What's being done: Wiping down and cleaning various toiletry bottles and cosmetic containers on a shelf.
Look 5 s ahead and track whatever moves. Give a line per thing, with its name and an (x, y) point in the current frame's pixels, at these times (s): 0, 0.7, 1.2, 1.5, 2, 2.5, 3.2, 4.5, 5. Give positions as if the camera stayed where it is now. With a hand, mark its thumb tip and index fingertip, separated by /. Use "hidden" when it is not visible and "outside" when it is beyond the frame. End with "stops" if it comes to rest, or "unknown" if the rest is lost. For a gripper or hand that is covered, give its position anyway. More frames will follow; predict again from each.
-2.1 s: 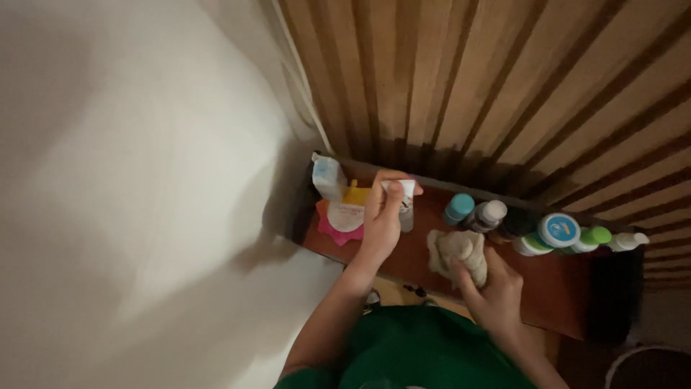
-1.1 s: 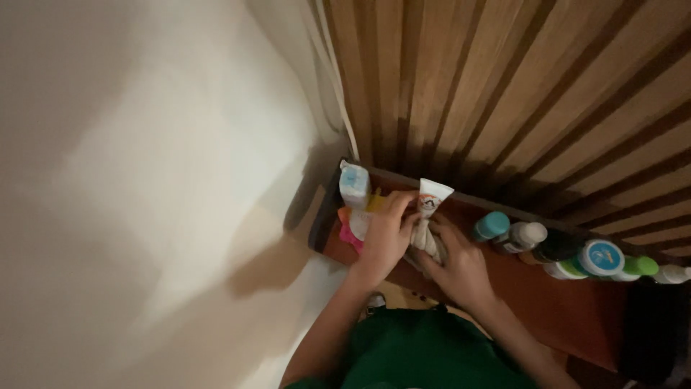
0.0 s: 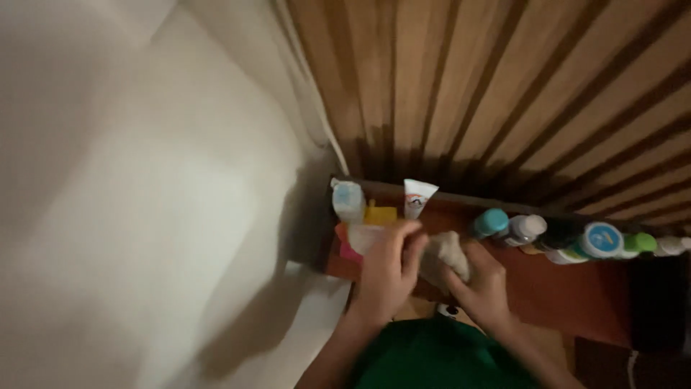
beige cleaning cloth: (445, 260) outside outside outside outside outside outside outside outside
left hand: (423, 241)/(415, 224) outside/(654, 381) outside outside outside outside outside outside outside
right hand: (446, 270)/(451, 247) outside outside outside outside outside outside outside outside

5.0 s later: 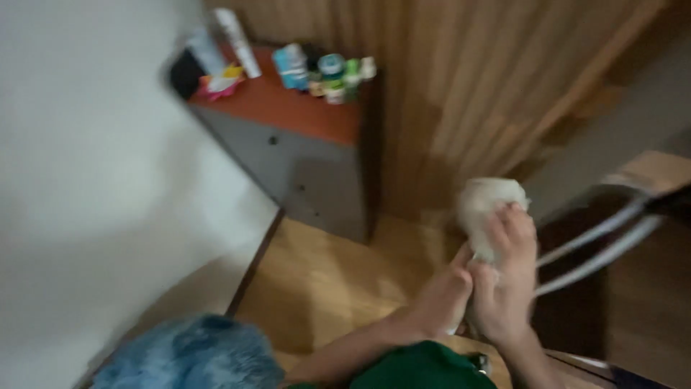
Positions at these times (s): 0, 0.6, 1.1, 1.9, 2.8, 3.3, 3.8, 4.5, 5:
beige cleaning cloth: (488, 214) (325, 171) (286, 98) (292, 94) (301, 133) (291, 113) (287, 99) (290, 140) (299, 132)
white tube with orange logo: (471, 270) (387, 201) (325, 151) hidden (327, 157) (317, 142) (312, 173) (304, 163) (296, 149)
left hand: (474, 268)/(486, 240) (314, 196)/(345, 176) (278, 106)/(284, 98) (254, 71)/(261, 70) (253, 62)/(264, 69) (228, 49)/(250, 71) (206, 58)/(237, 81) (193, 23)/(215, 57) (210, 37)/(224, 65)
right hand: (502, 269)/(523, 226) (335, 207)/(323, 177) (297, 129)/(300, 103) (284, 98)/(296, 82) (282, 133)/(292, 126) (280, 133)/(287, 119) (270, 108)/(278, 82) (266, 152)/(271, 148) (302, 108)/(298, 120)

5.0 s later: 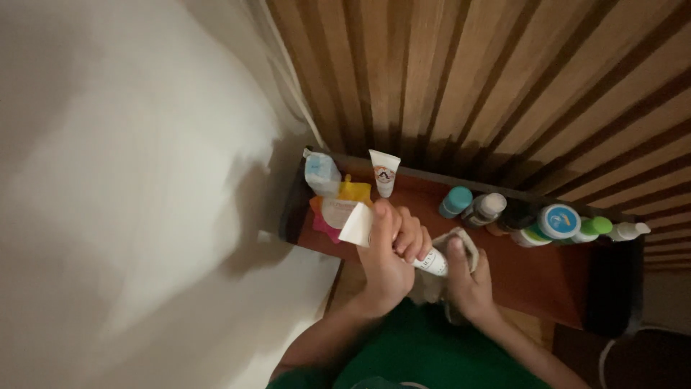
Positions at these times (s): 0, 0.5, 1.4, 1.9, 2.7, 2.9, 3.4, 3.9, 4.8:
beige cleaning cloth: (445, 270) (440, 289) (443, 277) (443, 234) (439, 218) (439, 218) (438, 218) (447, 224) (445, 227)
white tube with orange logo: (384, 174) (384, 174) (384, 174) (384, 174) (407, 176) (407, 176) (405, 174) (411, 176) (412, 178)
white tube with orange logo: (393, 240) (380, 223) (417, 236) (432, 205) (431, 185) (431, 186) (433, 183) stops
left hand: (377, 203)/(390, 233) (370, 190)/(379, 222) (446, 235)/(437, 248) (402, 202)/(388, 186) (410, 197)/(393, 175) (412, 196)/(393, 173) (412, 192)/(394, 171) (412, 197)/(393, 172) (423, 219)/(422, 198)
right hand: (450, 241)/(435, 247) (447, 264)/(459, 243) (424, 270)/(430, 250) (424, 225)/(435, 207) (425, 204)/(444, 194) (422, 206)/(445, 194) (421, 205)/(442, 196) (430, 213)/(452, 202) (428, 225)/(446, 190)

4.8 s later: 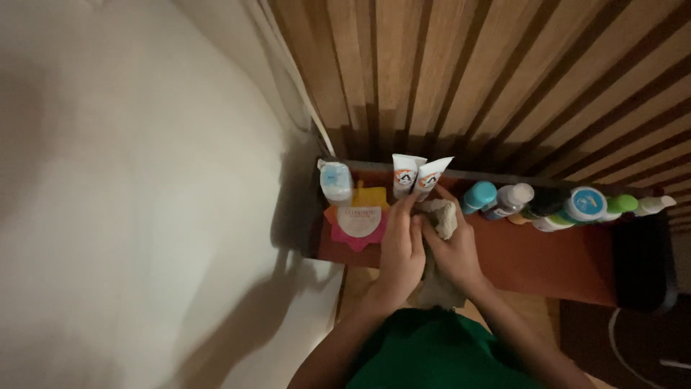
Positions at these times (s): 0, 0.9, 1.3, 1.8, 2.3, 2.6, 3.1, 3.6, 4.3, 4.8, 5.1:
beige cleaning cloth: (439, 223) (438, 226) (431, 228) (431, 229) (432, 229) (431, 228) (431, 226) (431, 228) (431, 227) (485, 288) (523, 349)
white tube with orange logo: (429, 178) (428, 180) (427, 181) (427, 184) (428, 184) (428, 182) (428, 182) (428, 183) (431, 184) (441, 193) (441, 193)
left hand: (417, 217)/(414, 195) (406, 214)/(401, 202) (408, 222)/(409, 197) (407, 222)/(406, 196) (404, 218)/(405, 194) (405, 222)/(405, 193) (401, 225)/(403, 191) (400, 222)/(404, 192) (395, 221)/(400, 197) (454, 295)/(448, 248) (482, 319)/(491, 301)
right hand: (423, 221)/(437, 185) (421, 225)/(440, 196) (417, 228)/(435, 198) (416, 231)/(435, 198) (416, 230)/(434, 198) (416, 229)/(431, 199) (417, 229)/(432, 200) (416, 228)/(429, 200) (419, 229)/(429, 201) (469, 274)/(471, 264) (532, 344)/(527, 323)

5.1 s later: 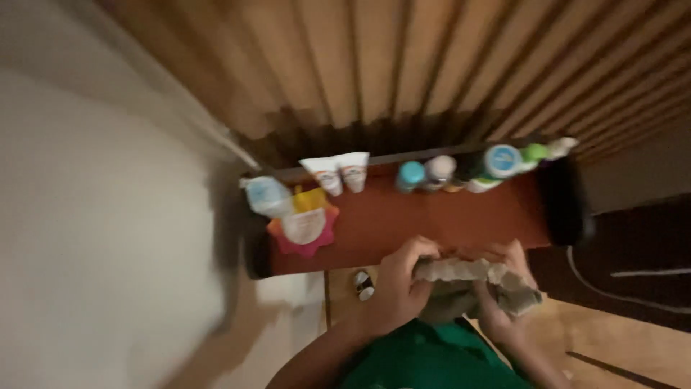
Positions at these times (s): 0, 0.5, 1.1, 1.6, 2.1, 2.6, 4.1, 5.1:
beige cleaning cloth: (473, 284) (647, 355) outside outside outside outside outside outside
left hand: (433, 272)/(434, 252) (643, 325)/(633, 308) outside outside outside outside outside outside
right hand: (479, 277)/(469, 260) (687, 350)/(678, 336) outside outside outside outside outside outside

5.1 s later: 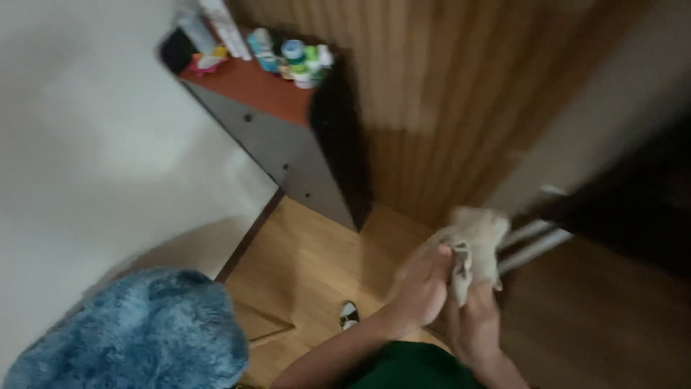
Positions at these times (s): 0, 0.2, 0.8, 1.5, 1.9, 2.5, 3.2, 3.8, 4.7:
beige cleaning cloth: (475, 246) (400, 231) (330, 170) (285, 143) (288, 157) (279, 156) (289, 169) (351, 250) outside
small red glass bottle: hidden hidden (289, 173) (309, 83) (309, 82) (311, 80) (299, 54) hidden hidden
left hand: (447, 250)/(462, 271) (361, 231)/(376, 253) (287, 181)/(299, 184) (311, 85)/(312, 80) (308, 90)/(311, 77) (307, 91)/(306, 84) (278, 98)/(288, 92) (364, 224)/(372, 218) outside
right hand: (454, 291)/(457, 267) (384, 275)/(381, 255) (339, 155)/(338, 153) (289, 124)/(314, 99) (296, 142)/(330, 124) (296, 140)/(323, 115) (313, 161)/(312, 162) (369, 261)/(391, 262) outside

